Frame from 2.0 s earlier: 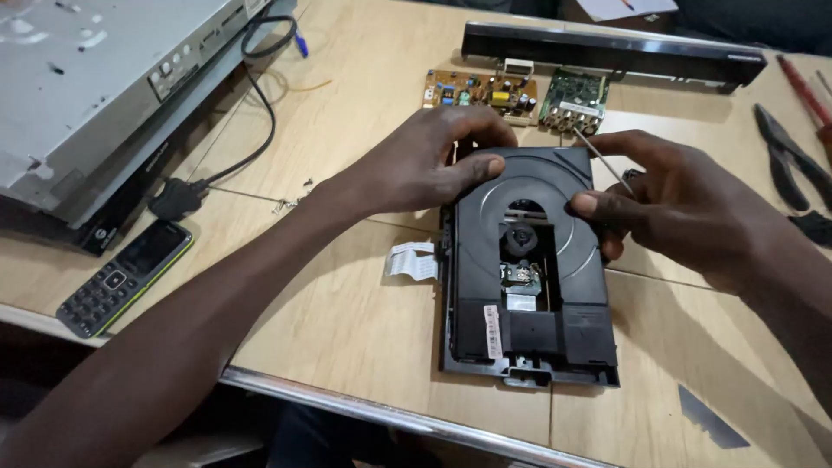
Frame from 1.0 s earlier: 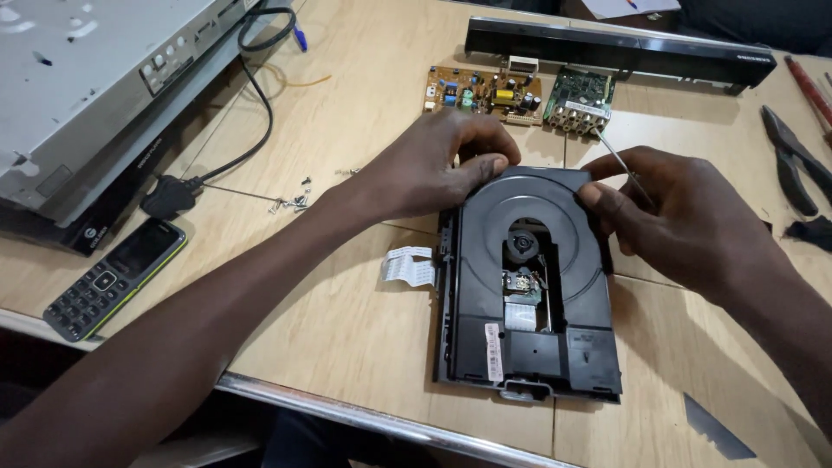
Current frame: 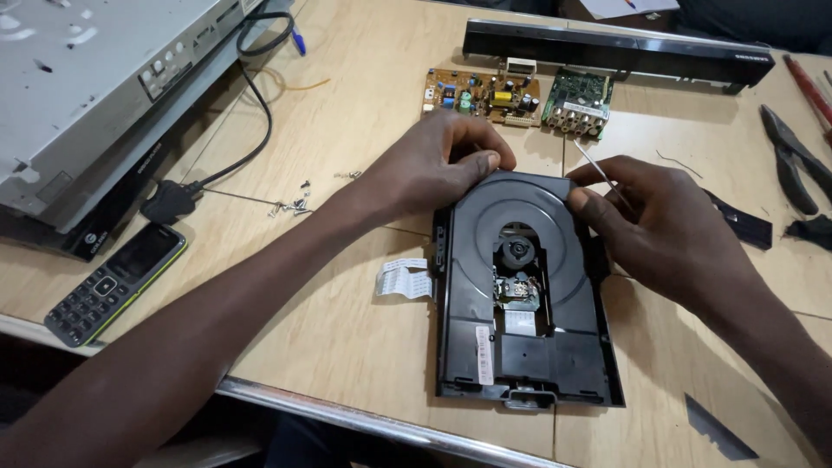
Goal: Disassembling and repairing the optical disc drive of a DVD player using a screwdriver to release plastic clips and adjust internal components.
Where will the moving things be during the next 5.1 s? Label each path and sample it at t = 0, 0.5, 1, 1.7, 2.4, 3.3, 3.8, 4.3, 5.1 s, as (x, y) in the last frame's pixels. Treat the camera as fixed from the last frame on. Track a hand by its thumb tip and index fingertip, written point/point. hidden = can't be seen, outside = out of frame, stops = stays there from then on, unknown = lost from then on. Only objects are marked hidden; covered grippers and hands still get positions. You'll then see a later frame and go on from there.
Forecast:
thin metal screwdriver: (608, 181) (598, 189) (601, 183) (627, 226) (639, 213) (652, 229) (655, 238) (658, 246) (660, 251)
left hand: (498, 158)/(515, 170) (489, 160)/(499, 170) (507, 189)/(490, 187) (476, 191)/(443, 191) (465, 184)/(459, 211) (474, 187)/(459, 204) (479, 199)/(467, 210) stops
right hand: (573, 198)/(571, 190) (554, 216)/(563, 187) (550, 211)/(569, 178) (571, 249)/(577, 220) (594, 244)/(594, 241) (611, 271)/(605, 264) (618, 291)/(615, 281) (619, 298)/(624, 291) (629, 308)/(630, 296)

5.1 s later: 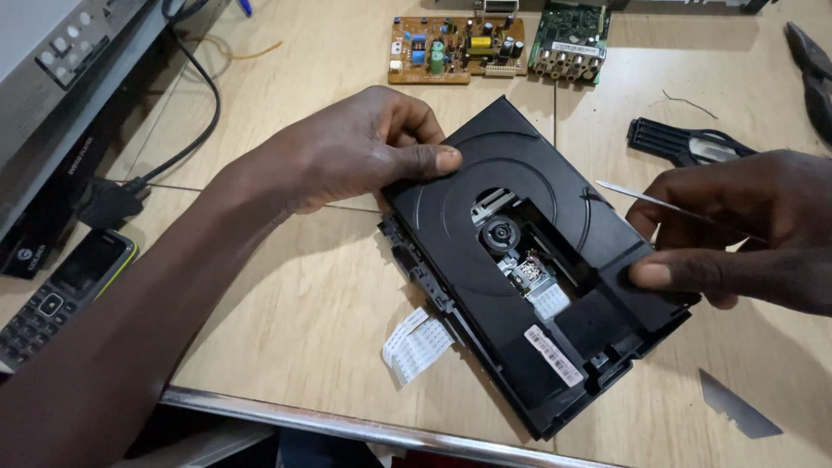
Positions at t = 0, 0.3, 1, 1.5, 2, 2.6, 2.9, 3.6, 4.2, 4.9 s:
black optical disc drive with tray: (530, 266) (533, 266) (530, 274) (532, 274) (522, 275) (527, 277) (525, 278) (524, 286) (530, 298) (524, 288)
thin metal screwdriver: (670, 205) (669, 204) (665, 209) (662, 213) (656, 217) (670, 243) (671, 246) (670, 244) (668, 242) (652, 256)
left hand: (460, 160)/(446, 170) (457, 193)/(442, 173) (460, 214)/(440, 190) (459, 208)/(446, 187) (446, 192)/(441, 163) (440, 174)/(458, 152) (430, 169)/(454, 153) (442, 195)/(468, 183) (454, 214)/(483, 176) (464, 189)/(472, 174)
right hand: (635, 274)/(636, 260) (633, 272)/(646, 270) (622, 284)/(635, 255) (614, 284)/(643, 265) (614, 262)/(640, 280) (645, 309)/(652, 289) (645, 308)/(647, 298) (640, 311)/(644, 290) (640, 291)/(649, 291) (624, 294)/(639, 306)

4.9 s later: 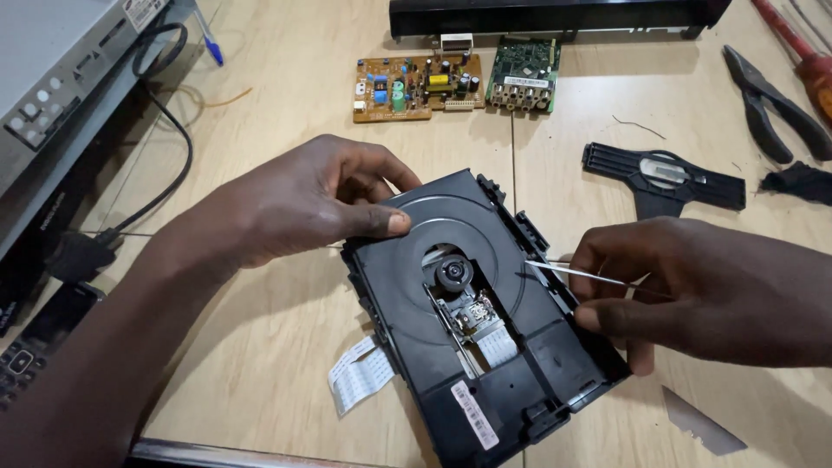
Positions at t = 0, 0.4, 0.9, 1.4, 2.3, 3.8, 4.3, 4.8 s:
black optical disc drive with tray: (478, 316) (477, 313) (485, 305) (490, 306) (490, 304) (498, 313) (499, 315) (500, 324)
thin metal screwdriver: (598, 277) (594, 265) (645, 213) (641, 241) (625, 238) (626, 235) (627, 235) (625, 228)
left hand: (412, 223)/(424, 207) (417, 232)/(414, 216) (415, 254)/(393, 254) (422, 254)/(389, 255) (422, 255)/(393, 253) (420, 284)/(403, 277) (416, 291)/(396, 282) (382, 279)/(332, 320)
right hand: (575, 316)/(590, 326) (567, 286)/(584, 296) (593, 257)/(596, 265) (623, 332)/(596, 270) (583, 338)/(588, 270) (600, 327)/(586, 264) (600, 326)/(586, 259) (606, 300)/(568, 235)

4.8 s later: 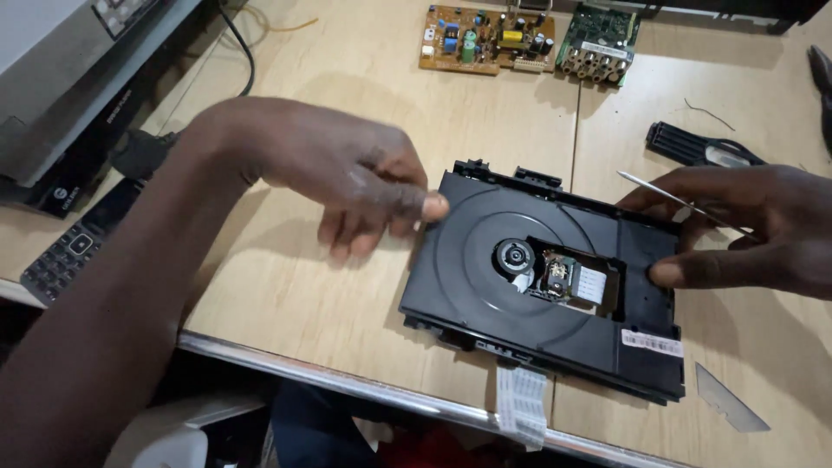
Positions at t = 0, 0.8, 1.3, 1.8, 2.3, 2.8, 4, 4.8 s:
black optical disc drive with tray: (546, 277) (546, 279) (544, 275) (539, 269) (537, 272) (541, 275) (531, 265) (536, 257)
thin metal screwdriver: (685, 203) (630, 283) (698, 224) (602, 388) (571, 384) (557, 366) (549, 393) hidden
left hand: (443, 213)/(386, 247) (467, 184)/(504, 162) (444, 247)/(464, 212) (450, 236)/(453, 218) (445, 246)/(455, 218) (446, 253)/(461, 229) (452, 247)/(451, 222) (463, 238)/(440, 235)
right hand: (652, 271)/(620, 206) (629, 367)/(601, 273) (660, 291)/(641, 217) (566, 444)/(542, 324) (526, 411)/(517, 332) (539, 411)/(518, 336) (545, 409)/(511, 328) (543, 375)/(520, 314)

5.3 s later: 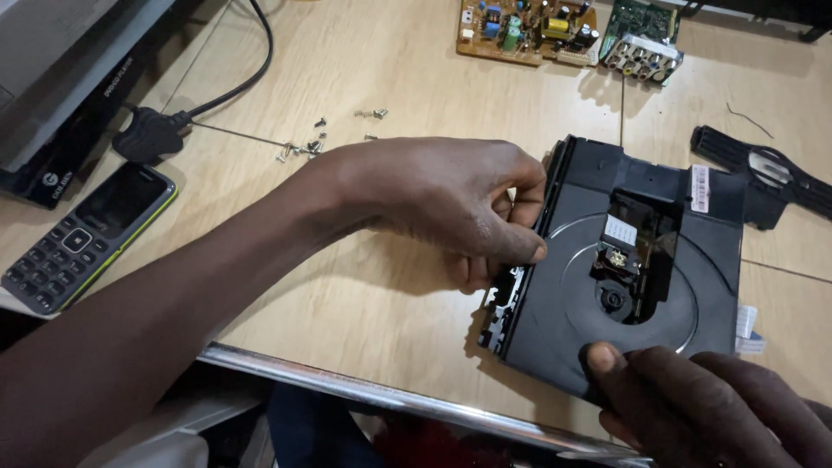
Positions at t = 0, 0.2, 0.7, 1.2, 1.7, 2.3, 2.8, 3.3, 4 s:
black optical disc drive with tray: (621, 273) (616, 272) (617, 278) (618, 278) (620, 266) (579, 266) (565, 262) (564, 256) (553, 279)
thin metal screwdriver: hidden hidden hidden hidden hidden hidden (713, 246) (704, 244) (743, 275)
left hand: (543, 256)/(514, 244) (546, 256)/(516, 242) (549, 260)/(523, 243) (549, 259)/(526, 246) (547, 237)/(520, 234) (567, 152)/(555, 159) (612, 123)/(559, 128) (506, 379)/(463, 327) (403, 293)/(409, 264)
right hand: (625, 384)/(600, 338) (615, 391)/(592, 338) (600, 419)/(591, 352) (598, 417)/(581, 352) (578, 420)/(586, 345) (704, 209)/(676, 173) (672, 329)/(642, 177) (664, 321)/(644, 167) (686, 299)/(661, 245)

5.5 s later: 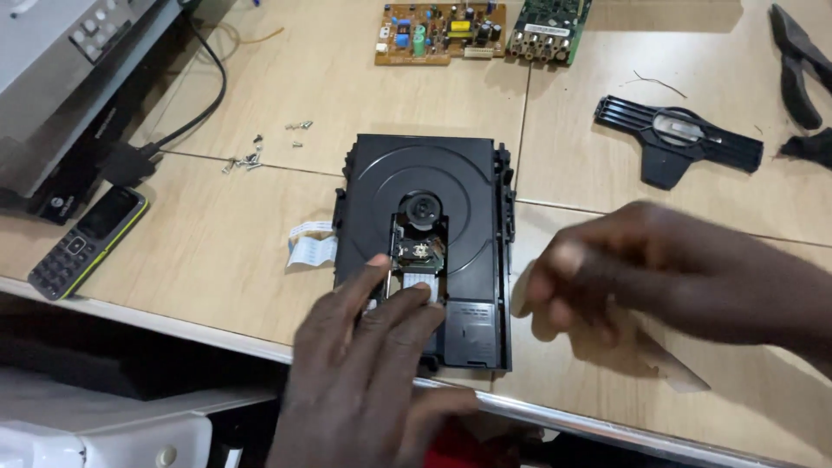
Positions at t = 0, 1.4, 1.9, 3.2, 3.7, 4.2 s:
black optical disc drive with tray: (424, 250) (421, 227) (431, 227) (441, 234) (456, 237) (452, 238)
thin metal screwdriver: hidden (515, 293) (518, 302) hidden (611, 173) (601, 177)
left hand: (487, 401)/(440, 311) (474, 318)/(454, 295) (481, 316)/(468, 296) (503, 343)/(447, 279) (499, 313)/(456, 254) (478, 303)/(446, 245)
right hand: (554, 261)/(514, 311) (550, 274)/(535, 305) (568, 307)/(544, 314) (723, 106)/(705, 207) (580, 211)/(598, 247) (585, 228)/(611, 251)

